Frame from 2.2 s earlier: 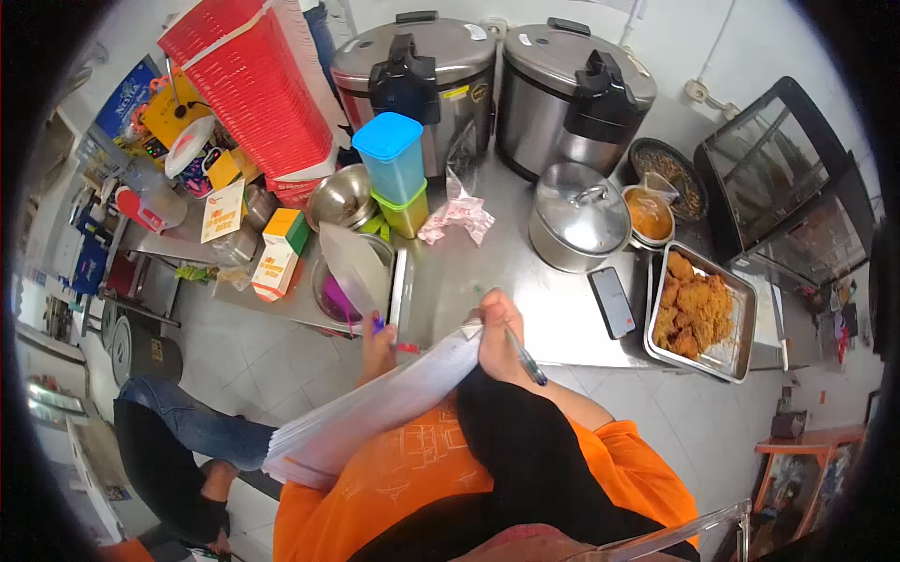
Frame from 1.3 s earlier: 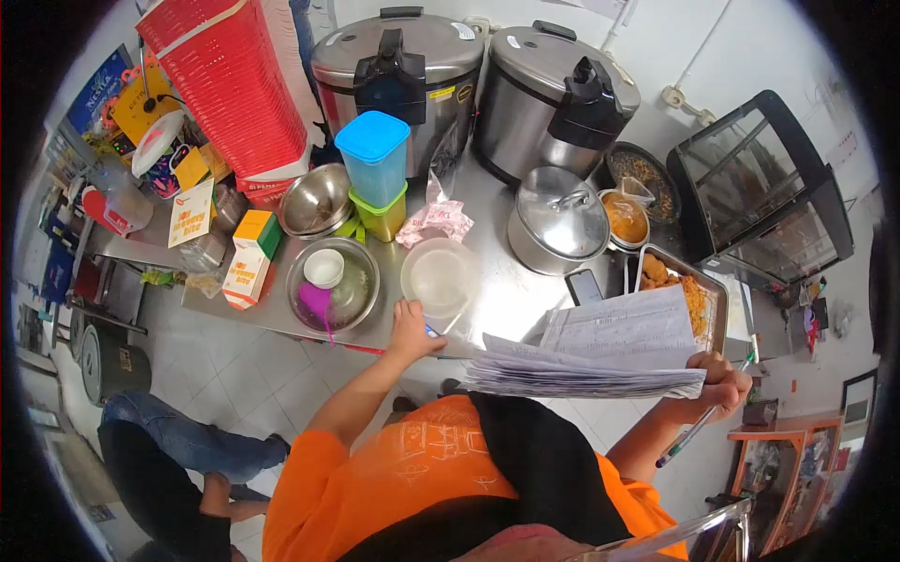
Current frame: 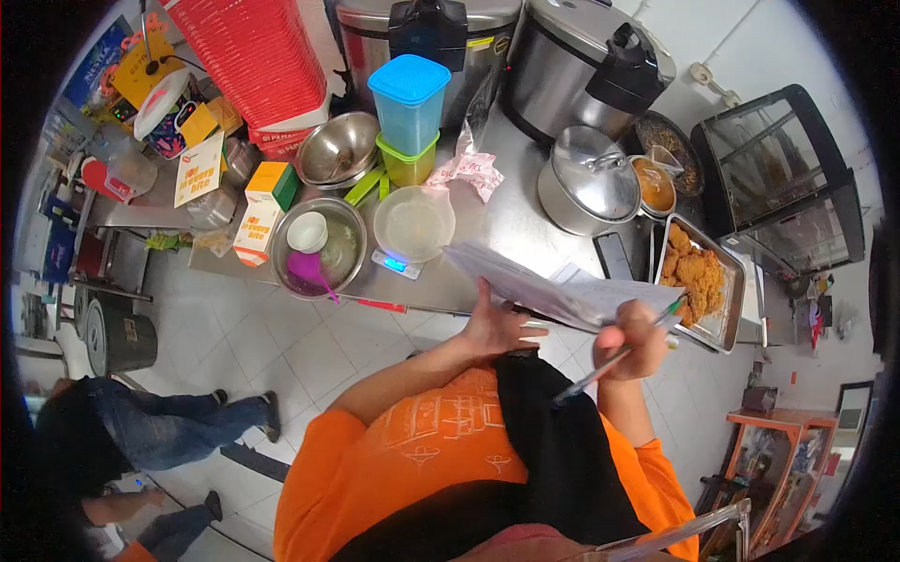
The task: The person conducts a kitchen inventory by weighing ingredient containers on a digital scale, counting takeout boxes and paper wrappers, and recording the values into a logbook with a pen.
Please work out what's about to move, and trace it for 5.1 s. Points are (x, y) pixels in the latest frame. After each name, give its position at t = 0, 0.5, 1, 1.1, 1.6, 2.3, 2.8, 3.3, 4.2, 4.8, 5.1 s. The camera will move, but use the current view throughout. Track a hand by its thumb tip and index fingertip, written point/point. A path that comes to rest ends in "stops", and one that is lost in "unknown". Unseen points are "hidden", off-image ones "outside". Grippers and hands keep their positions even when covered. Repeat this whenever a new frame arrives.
white paper logbook: (562, 292) (516, 258) (526, 284) (534, 281) (657, 321) (540, 293) (528, 284) stops
pen with green tip: (616, 357) (510, 341) (577, 336) (585, 334) (734, 399) (604, 305) (527, 241) (418, 111) (484, 306) (556, 336) (550, 349)
container with blue lid: (409, 100) (409, 100) (409, 100) (409, 100) (409, 100) (409, 100) (409, 100) (402, 98) (403, 203) stops
left hand: (528, 317)/(517, 283) (455, 252)/(479, 249) (479, 293)/(474, 279) (491, 300)/(489, 285) (510, 301)/(476, 269) (498, 285)/(494, 282) (437, 334)/(419, 313) (390, 460)/(386, 465) (367, 429)/(372, 430) (530, 398)/(564, 373) (527, 285)/(553, 277)
right hand: (588, 342)/(624, 325) (492, 323)/(508, 323) (574, 325)/(579, 331) (578, 321)/(575, 322) (725, 359)/(723, 333) (586, 287)/(598, 295) (509, 212)/(514, 196) (389, 111)/(426, 49) (471, 293)/(474, 277) (550, 311)/(512, 285) (528, 332)/(535, 306)

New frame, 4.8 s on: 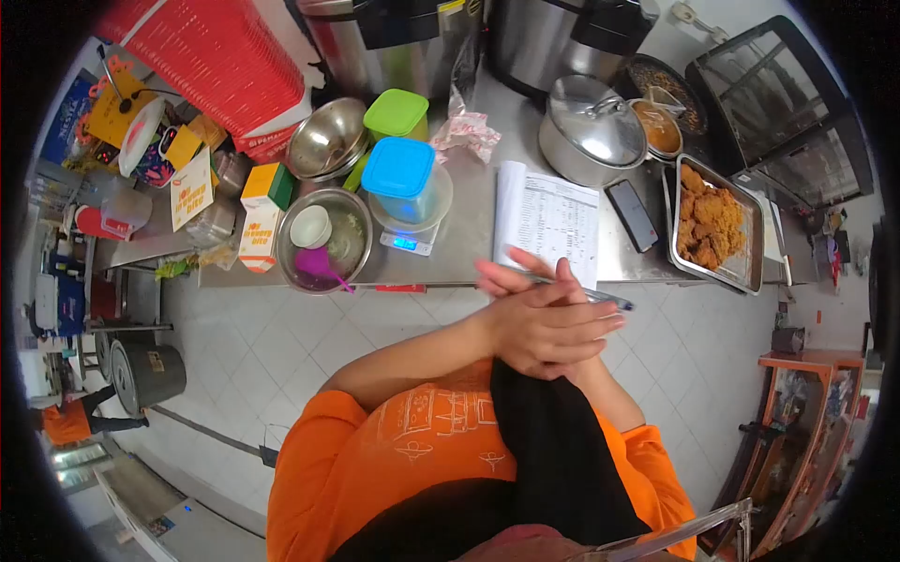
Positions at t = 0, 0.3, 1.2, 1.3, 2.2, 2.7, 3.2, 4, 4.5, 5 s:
pen with green tip: (584, 292) (579, 307) (649, 265) (653, 246) (632, 253) (630, 262) (640, 269) (644, 261) (643, 261) (648, 278)
left hand: (565, 362)/(598, 331) (545, 241)/(571, 230) (622, 259)/(621, 211) (598, 271)/(581, 228) (467, 393)/(456, 403) (455, 373)/(429, 382) (451, 384)/(430, 379) (442, 372)/(432, 374) (449, 363)/(425, 365) (462, 327)/(453, 319)
right hand: (574, 265)/(530, 244) (553, 292)/(557, 262) (630, 243)/(638, 221) (639, 241)/(655, 216) (624, 247)/(636, 238) (622, 253)/(633, 243) (631, 260)/(643, 246) (635, 253)/(648, 239) (633, 253)/(644, 244) (638, 265)/(645, 256)

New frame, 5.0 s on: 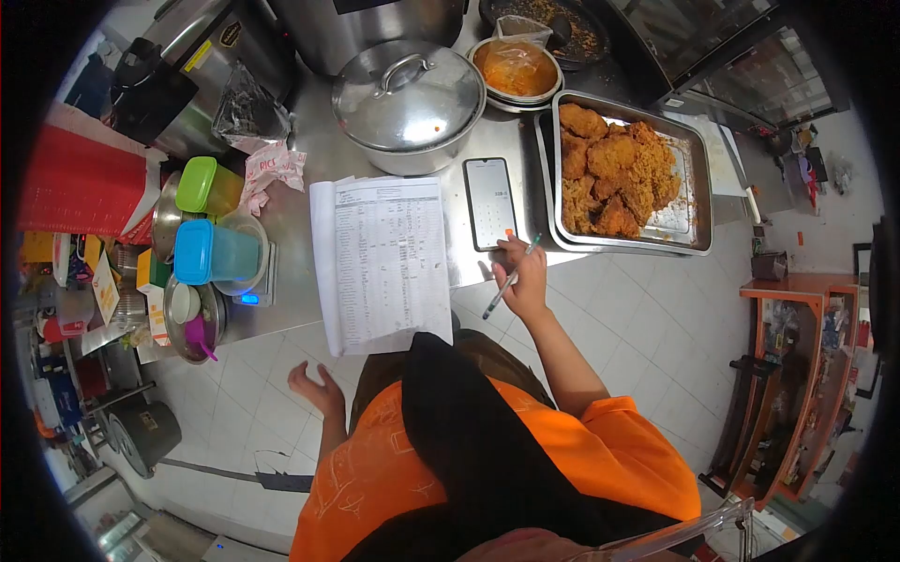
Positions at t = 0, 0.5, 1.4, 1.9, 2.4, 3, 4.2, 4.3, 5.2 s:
white paper logbook: (381, 264) (382, 264) (372, 275) (334, 276) (337, 271) (340, 268) stops
pen with green tip: (510, 280) (516, 281) (471, 372) (462, 314) (351, 301) (380, 299) (463, 266) stops
left hand: (321, 366)/(306, 362) (406, 350)/(409, 324) (312, 338)/(323, 332) (283, 355)/(278, 338) (288, 368)/(278, 337) (285, 374)/(276, 337) stops
right hand: (492, 266)/(502, 251) (505, 268)/(514, 258) (437, 364)/(444, 363) (448, 289)/(431, 288) (342, 301)/(341, 282) (363, 266)/(373, 277) (436, 235)/(440, 254) stops

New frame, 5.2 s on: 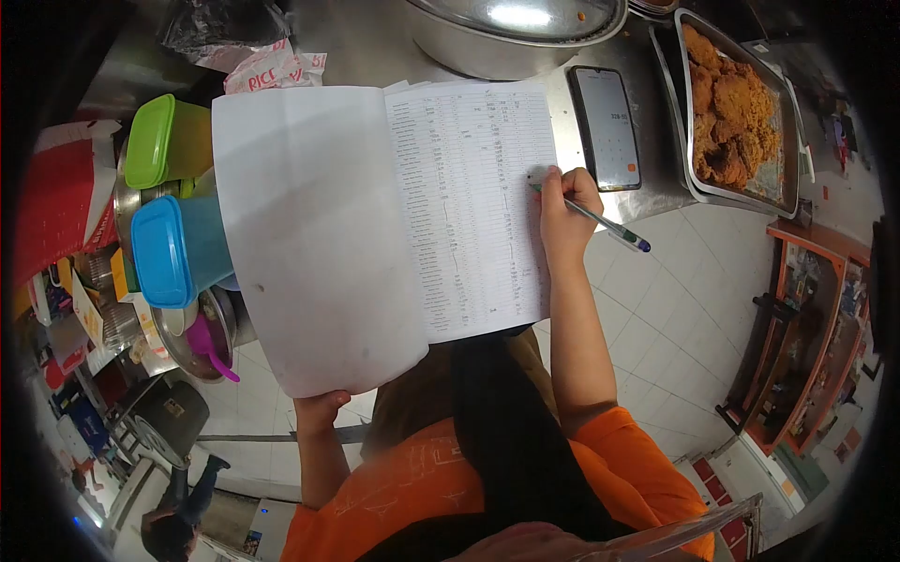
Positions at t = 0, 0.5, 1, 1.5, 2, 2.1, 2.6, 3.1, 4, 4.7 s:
white paper logbook: (401, 222) (463, 210) (466, 214) (466, 214) (466, 214) (466, 214) (466, 214) (458, 210) (435, 212) (446, 216)
pen with green tip: (593, 218) (643, 257) (629, 274) (629, 275) (636, 311) (635, 311) (625, 310) (620, 324) (650, 247) (639, 233)
container with blue lid: (179, 249) (179, 249) (177, 255) (191, 176) (264, 75) stops
container with green lid: (167, 142) (167, 142) (167, 142) (167, 142) (167, 142) (173, 133) (102, 225) (186, 244) stops
left hand: (342, 397)/(310, 338) (481, 414)/(477, 389) (190, 292)/(111, 327) (204, 220)/(88, 250) (183, 105)/(96, 144) (173, 129)/(108, 143) (108, 260)/(38, 278) (326, 389)/(221, 336) (422, 350)/(406, 317) (454, 355)/(438, 320)
right hand: (549, 173)/(559, 199) (611, 215)/(584, 224) (605, 243)/(576, 235) (602, 247)/(574, 245) (616, 281)/(592, 273) (614, 282)/(590, 274) (596, 280)/(572, 275) (579, 293)/(562, 274) (651, 207)/(657, 191) (633, 202)/(640, 178)

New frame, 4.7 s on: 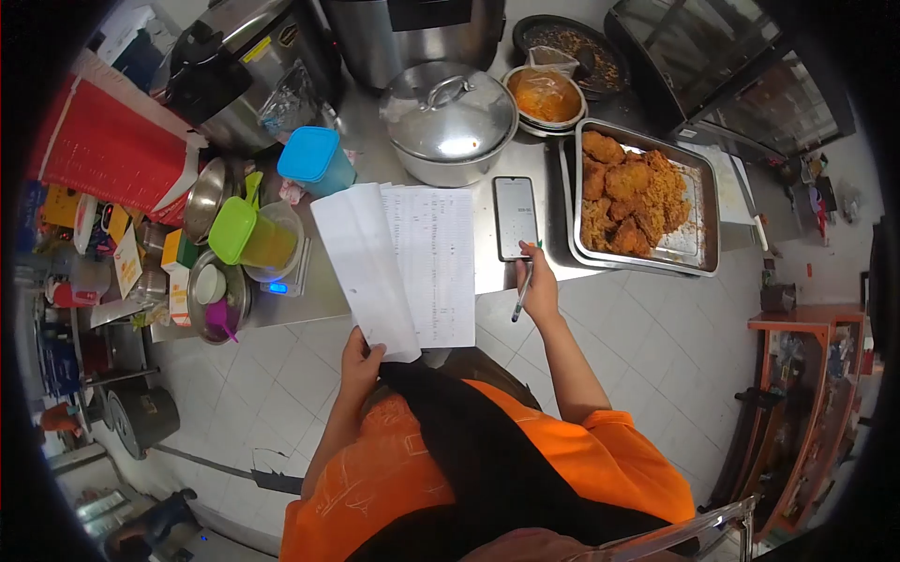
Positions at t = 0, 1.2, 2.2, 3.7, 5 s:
white paper logbook: (401, 270) (381, 269) (414, 265) (376, 269) (372, 273)
pen with green tip: (526, 285) (496, 311) (493, 309) (402, 310) (463, 295)
left hand: (382, 346)/(377, 321) (318, 341)/(310, 317) (413, 411)/(442, 380) (280, 326)/(270, 309) (272, 325)/(258, 320)
right hand: (520, 264)/(525, 246) (482, 280)/(472, 278) (469, 286)/(469, 282) (387, 296)/(386, 278) (454, 272)/(456, 263)

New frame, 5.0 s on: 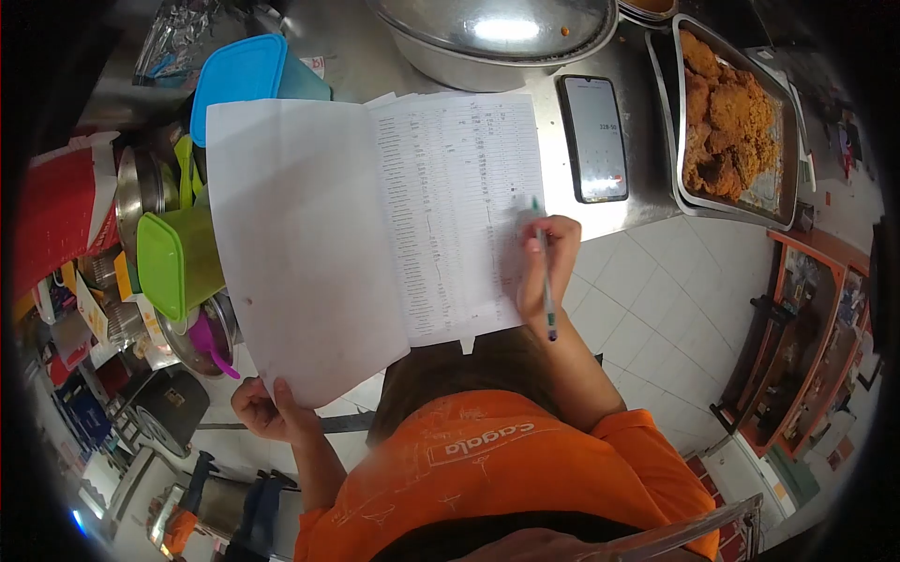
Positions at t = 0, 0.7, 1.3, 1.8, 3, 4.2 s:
white paper logbook: (387, 232) (388, 227) (387, 229) (388, 233) (444, 314) (394, 282)
pen with green tip: (544, 273) (568, 233) (566, 238) (565, 240) (548, 370) (546, 396)
container with green lid: (177, 261) (177, 261) (177, 261) (177, 261) (170, 269) (167, 146)
left hand: (274, 382)/(254, 384) (275, 381)/(252, 382) (278, 386)/(255, 385) (289, 388)/(265, 389) (185, 280)/(113, 279) unknown
right hand: (527, 237)/(528, 220) (521, 204)/(532, 204) (522, 203)/(534, 204) (525, 204)/(535, 205) (483, 387)/(507, 331) (496, 386)/(502, 365)

